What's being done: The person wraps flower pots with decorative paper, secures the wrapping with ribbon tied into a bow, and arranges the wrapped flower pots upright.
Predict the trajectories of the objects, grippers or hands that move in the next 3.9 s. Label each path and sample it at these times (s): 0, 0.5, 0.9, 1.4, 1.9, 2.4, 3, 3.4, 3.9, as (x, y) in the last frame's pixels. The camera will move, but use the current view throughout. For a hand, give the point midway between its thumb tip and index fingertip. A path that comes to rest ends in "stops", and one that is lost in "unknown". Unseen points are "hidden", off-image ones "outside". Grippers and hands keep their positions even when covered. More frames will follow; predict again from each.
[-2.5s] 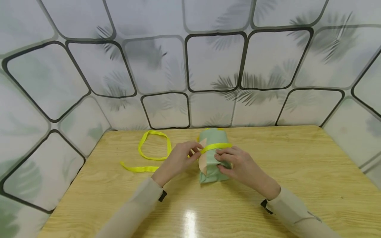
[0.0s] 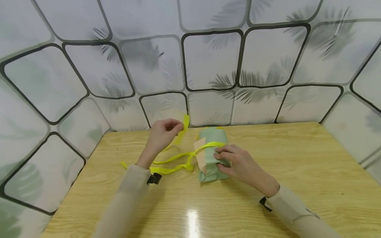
yellow ribbon: (189, 154) (194, 152) (194, 153) (195, 154) (194, 155) (194, 154) (197, 153) (194, 155) (197, 153)
left hand: (183, 125) (213, 129) (198, 141) (191, 156) (182, 154) (191, 132) (224, 127) (191, 106) (216, 119)

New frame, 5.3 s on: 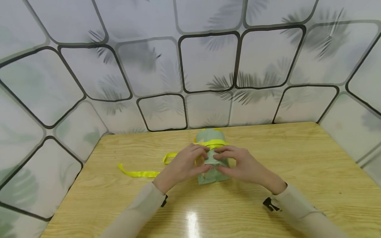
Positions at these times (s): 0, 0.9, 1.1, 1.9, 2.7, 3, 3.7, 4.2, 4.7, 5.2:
yellow ribbon: (211, 143) (213, 142) (214, 142) (215, 143) (215, 143) (215, 143) (216, 144) (216, 145) (216, 148) (217, 149)
right hand: (217, 162) (244, 137) (255, 137) (284, 136) (268, 140) (232, 140) (244, 139) (246, 142) (258, 138) (267, 140)

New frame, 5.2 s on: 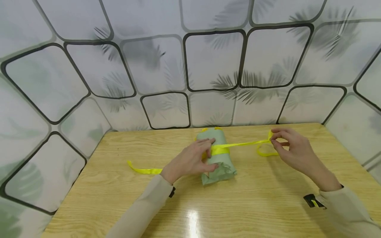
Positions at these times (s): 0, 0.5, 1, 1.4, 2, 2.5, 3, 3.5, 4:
yellow ribbon: (220, 149) (220, 148) (219, 148) (219, 148) (213, 150) (211, 150) (210, 150) (212, 151) (218, 150)
left hand: (213, 161) (217, 156) (217, 157) (216, 157) (215, 155) (203, 155) (195, 157) (206, 149) (215, 150)
right hand: (271, 140) (283, 157) unknown

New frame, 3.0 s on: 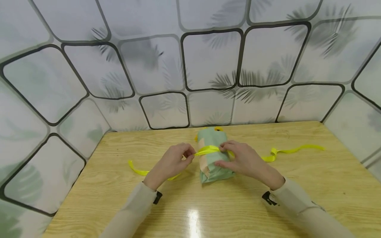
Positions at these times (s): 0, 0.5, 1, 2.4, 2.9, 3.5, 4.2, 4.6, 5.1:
yellow ribbon: (210, 149) (211, 151) (217, 149) (219, 147) stops
left hand: (195, 156) (205, 148) (214, 149) (216, 147) (215, 148) (216, 150) (218, 145) (214, 139) (213, 149)
right hand: (217, 158) (217, 162) (222, 153) (222, 145) (222, 147) (221, 145) (224, 145) (221, 147) (225, 140)

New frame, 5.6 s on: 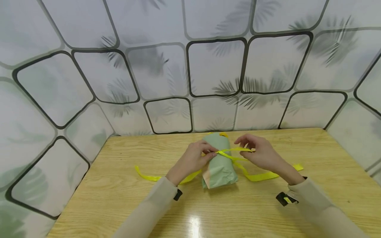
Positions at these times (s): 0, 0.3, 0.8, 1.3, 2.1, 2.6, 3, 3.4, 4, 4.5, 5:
left hand: (217, 154) (217, 154) (217, 154) (217, 154) (217, 154) (217, 154) (216, 154) (211, 156) (201, 160) (198, 162) (197, 165)
right hand: (237, 148) (251, 149) (268, 136) (278, 135) (289, 140) (267, 152) (238, 154) (237, 157) (241, 162) (243, 164) (241, 165)

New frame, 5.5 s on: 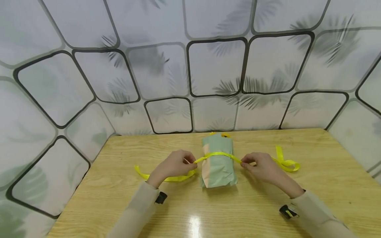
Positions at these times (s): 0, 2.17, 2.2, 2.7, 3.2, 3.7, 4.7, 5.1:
left hand: (196, 166) (205, 147) (205, 148) (205, 146) (209, 145) (208, 148) stops
right hand: (241, 164) (294, 168) (295, 169) (295, 163) unknown

